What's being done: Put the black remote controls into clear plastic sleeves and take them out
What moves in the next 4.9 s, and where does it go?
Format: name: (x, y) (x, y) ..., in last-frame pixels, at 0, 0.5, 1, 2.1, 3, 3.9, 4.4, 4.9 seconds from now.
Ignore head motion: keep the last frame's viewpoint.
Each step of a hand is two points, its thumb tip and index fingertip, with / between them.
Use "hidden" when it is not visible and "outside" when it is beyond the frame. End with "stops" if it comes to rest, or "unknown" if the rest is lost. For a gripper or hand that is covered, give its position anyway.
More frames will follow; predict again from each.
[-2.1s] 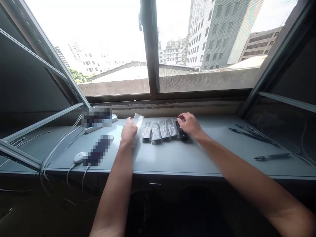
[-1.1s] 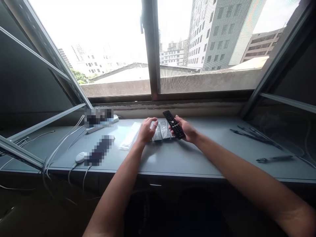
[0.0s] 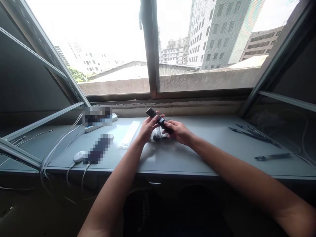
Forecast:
black remote control: (159, 121) (160, 120) (155, 117) (156, 116) (145, 116) (149, 116) (153, 116) (154, 119)
black battery cover: (167, 128) (168, 127) (163, 123) (167, 120) (170, 116) (164, 120) stops
left hand: (157, 116)/(159, 112) (157, 115)/(159, 111) (153, 113)/(153, 108) (152, 114)/(152, 110) (146, 114)/(142, 115) (150, 114)/(146, 115) (151, 114)/(148, 114) (160, 120)/(157, 115)
right hand: (163, 125)/(163, 124) (163, 124)/(161, 124) (163, 124)/(165, 124) (173, 112)/(169, 117) (170, 117)/(171, 110) (165, 124)/(164, 123) (166, 120)/(166, 117) (167, 120)/(169, 119)

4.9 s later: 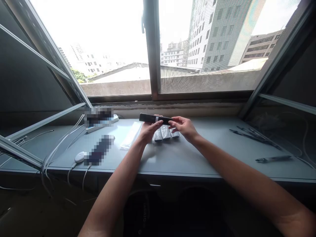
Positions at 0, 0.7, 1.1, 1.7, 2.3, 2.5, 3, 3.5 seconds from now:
black remote control: (156, 120) (156, 121) (155, 120) (159, 125) (184, 123) (184, 127) (181, 130) (181, 131)
left hand: (162, 121)/(158, 116) (161, 123)/(160, 118) (153, 113)/(158, 117) (154, 116)/(163, 116) (150, 113)/(156, 114) (152, 115)/(156, 118) (157, 125)/(158, 127) (159, 127)/(160, 129)
right hand: (168, 122)/(170, 120) (170, 126)/(167, 121) (168, 128)/(166, 121) (166, 127)/(162, 125) (180, 123)/(187, 113) (181, 124)/(187, 120) (178, 123)/(181, 126) (170, 139)/(168, 127)

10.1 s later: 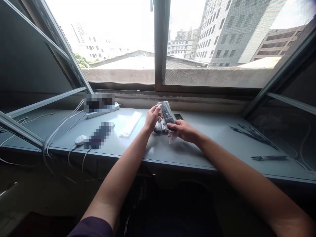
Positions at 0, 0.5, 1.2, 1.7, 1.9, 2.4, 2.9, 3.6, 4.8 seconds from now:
black remote control: (168, 118) (167, 121) (167, 122) (169, 123) (168, 123) (169, 126) (173, 129) (174, 128) (180, 124)
clear plastic sleeve: (167, 117) (167, 121) (168, 124) (169, 123) (168, 123) (166, 121) (167, 119) (164, 112) (153, 109)
left hand: (163, 105)/(164, 107) (159, 105)/(162, 107) (159, 105)/(161, 115) (162, 106)/(161, 115) unknown
right hand: (167, 125)/(166, 126) (166, 128)/(167, 129) (166, 127)/(166, 129) (166, 125)/(167, 127) (166, 125)/(167, 127) (166, 126)/(167, 127) (166, 127)/(167, 128) (166, 125)/(167, 127) (173, 122)/(167, 122)

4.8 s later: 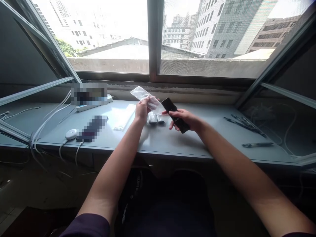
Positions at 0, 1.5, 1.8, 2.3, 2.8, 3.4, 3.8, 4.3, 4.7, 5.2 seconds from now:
black remote control: (175, 115) (171, 123) (171, 122) (171, 117) (175, 99) (168, 100) (171, 99) (166, 99) (162, 102) (162, 103)
clear plastic sleeve: (147, 100) (128, 119) (128, 117) (126, 114) (123, 116) stops
black battery cover: hidden hidden hidden hidden hidden hidden (175, 108) (170, 110) (166, 111) (166, 111)
left hand: (150, 95)/(155, 98) (140, 116)/(130, 106) (135, 118)/(128, 103) (136, 113)/(126, 100) (178, 89)/(173, 88) (164, 90)/(168, 93) (166, 92)/(167, 93) unknown
right hand: (168, 113)/(163, 114) (166, 125)/(158, 124) (166, 124)/(158, 123) (167, 113)/(160, 114) (177, 90)/(171, 97) (170, 98)/(167, 100) (173, 96)/(168, 99) (169, 97)/(163, 101) (163, 101)/(162, 105) (162, 104)/(161, 106)

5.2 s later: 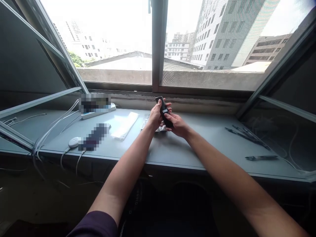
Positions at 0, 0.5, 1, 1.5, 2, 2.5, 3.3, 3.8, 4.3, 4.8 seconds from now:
black remote control: (164, 113) (156, 109) (155, 107) (153, 107) (151, 108) (149, 108) (150, 112) (152, 111) (154, 111) (160, 111)
black battery cover: (168, 121) (163, 116) (164, 113) (163, 121) (162, 121) (162, 120) (168, 113) (161, 113) (162, 115) (163, 119)
left hand: (161, 98)/(165, 99) (150, 98)/(153, 97) (146, 99)/(149, 97) (143, 102)/(145, 100) (141, 104)/(143, 102) (138, 106)/(142, 104) (140, 106)/(146, 105) unknown
right hand: (164, 114)/(163, 116) (162, 115)/(161, 116) (166, 112)/(167, 111) (167, 114)/(168, 113) (162, 120)/(165, 115) (165, 120)/(163, 117) (173, 111)/(169, 109) (164, 116)/(162, 111) (164, 121)/(158, 113) (160, 127)/(162, 107)

